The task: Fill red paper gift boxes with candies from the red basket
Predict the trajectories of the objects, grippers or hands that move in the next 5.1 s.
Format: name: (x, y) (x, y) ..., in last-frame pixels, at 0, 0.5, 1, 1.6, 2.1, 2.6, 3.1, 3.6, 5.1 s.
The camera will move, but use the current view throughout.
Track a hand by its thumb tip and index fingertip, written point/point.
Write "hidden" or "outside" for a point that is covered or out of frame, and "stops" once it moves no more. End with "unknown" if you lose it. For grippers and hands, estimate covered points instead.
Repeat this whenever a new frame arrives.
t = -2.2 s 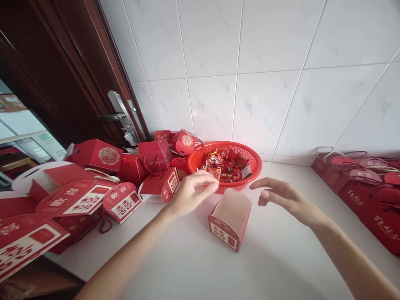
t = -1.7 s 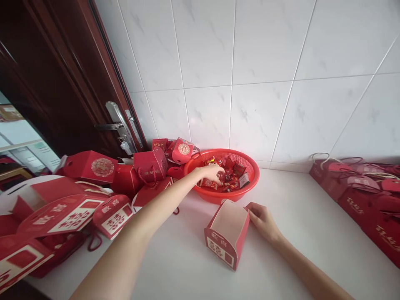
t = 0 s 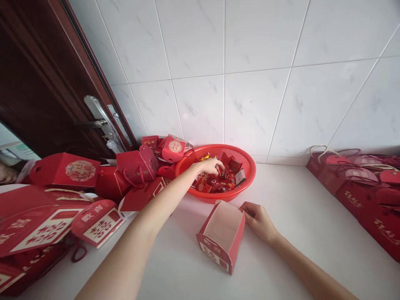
handful of wrapped candies: hidden hidden hidden hidden hidden hidden (229, 159) (234, 149) (237, 160)
left hand: (214, 175)/(224, 171) (214, 178)/(222, 172) (229, 192)/(233, 189) (217, 173)/(225, 172) (219, 179)/(226, 172) (221, 182)/(227, 178) (230, 166)/(226, 166) (230, 157)/(231, 152) (197, 177)/(204, 170)
right hand: (240, 211)/(241, 218) (240, 212)/(242, 218) (241, 212)/(242, 218) (241, 212)/(242, 218) (242, 213)/(242, 218) (241, 212)/(241, 218) (245, 196)/(246, 205) (233, 147)/(235, 153) (236, 153)/(240, 154)

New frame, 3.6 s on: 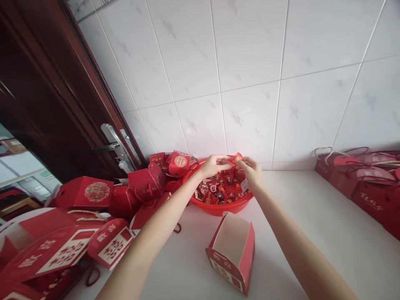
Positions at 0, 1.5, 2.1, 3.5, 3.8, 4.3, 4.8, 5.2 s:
handful of wrapped candies: (236, 159) (241, 169) (240, 169) (236, 170) (237, 167) (240, 167) stops
left hand: (233, 168)/(234, 162) (203, 190)/(210, 182) (207, 193)/(213, 189) (231, 169)/(227, 172) (233, 163)/(233, 170) (213, 187)/(214, 187) (218, 176)/(223, 173) (225, 185)/(231, 179)
right hand: (234, 158)/(237, 163) (239, 163)/(243, 163) (237, 163)/(242, 164) (232, 166)/(235, 168) (233, 164)/(239, 168) (238, 161)/(240, 163) (239, 162)/(241, 162) (241, 161)/(246, 162)

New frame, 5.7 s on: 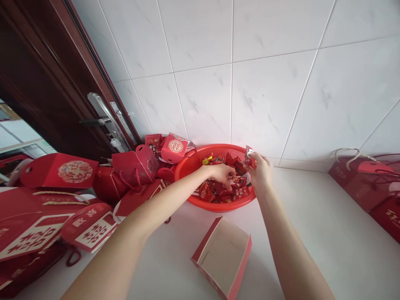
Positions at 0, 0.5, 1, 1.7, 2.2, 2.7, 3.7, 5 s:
red gift box with double-happiness label: (223, 257) (223, 257) (223, 257) (223, 257) (223, 257) (223, 257) (223, 257) (222, 270)
handful of wrapped candies: (250, 158) (249, 158) (240, 155) (241, 156) (240, 156) (240, 156) (243, 157) (217, 267)
left hand: (230, 194)/(233, 180) (223, 165)/(226, 165) (238, 155)/(237, 153) (219, 207)/(223, 206) (226, 182)/(237, 174) (231, 209)/(242, 204) (224, 176)/(233, 170) outside/(225, 238)
right hand: (250, 154)/(254, 155) (249, 154)/(253, 154) (245, 156)/(249, 156) (246, 155)/(252, 156) (246, 155)/(253, 157) (246, 154)/(252, 157) (250, 153)/(256, 158) (229, 243)/(225, 254)

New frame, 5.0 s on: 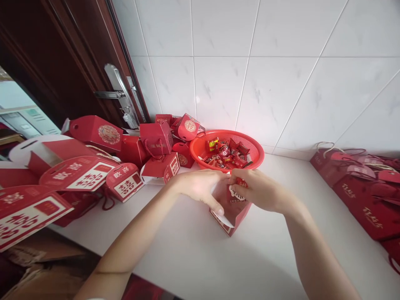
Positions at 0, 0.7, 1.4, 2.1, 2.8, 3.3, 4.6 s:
red gift box with double-happiness label: (230, 208) (231, 210) (225, 207) (237, 213) (241, 213) (239, 212) (249, 207)
handful of wrapped candies: (238, 189) (226, 207) (226, 207) (226, 207) (226, 207) hidden hidden
left hand: (223, 217)/(235, 187) (220, 220)/(231, 189) (217, 219)/(228, 193) (221, 221)/(242, 180) (238, 216)/(244, 186) (249, 221)/(250, 208) (255, 206)/(251, 192)
right hand: (239, 187)/(237, 191) (243, 199)/(246, 205) (230, 200)/(229, 202) (256, 218)/(241, 201) (265, 208)/(255, 200) (251, 204)/(254, 189) (261, 201)/(257, 198)

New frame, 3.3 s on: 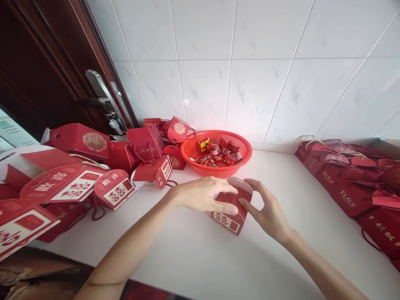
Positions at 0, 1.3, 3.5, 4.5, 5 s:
red gift box with double-happiness label: (231, 207) (241, 201) (246, 202) (399, 169) (399, 181)
left hand: (238, 213)/(240, 201) (245, 199)/(241, 187) unknown
right hand: (241, 197)/(242, 183) (250, 194)/(246, 191) (241, 210)/(250, 196) outside (399, 164)/outside

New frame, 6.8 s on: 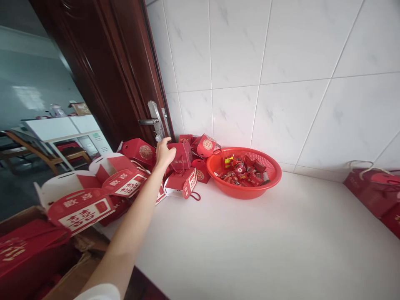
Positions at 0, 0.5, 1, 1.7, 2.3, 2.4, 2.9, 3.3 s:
dark red gift box with cord handle: (179, 157) (213, 161) (260, 224) (257, 220) (249, 216) stops
left hand: (172, 149)/(172, 141) (198, 156)/(192, 163) (242, 219)/(245, 225) (243, 217)/(250, 209) (236, 219)/(249, 192) (235, 219)/(249, 191) (234, 219)/(245, 193) (235, 219)/(247, 196)

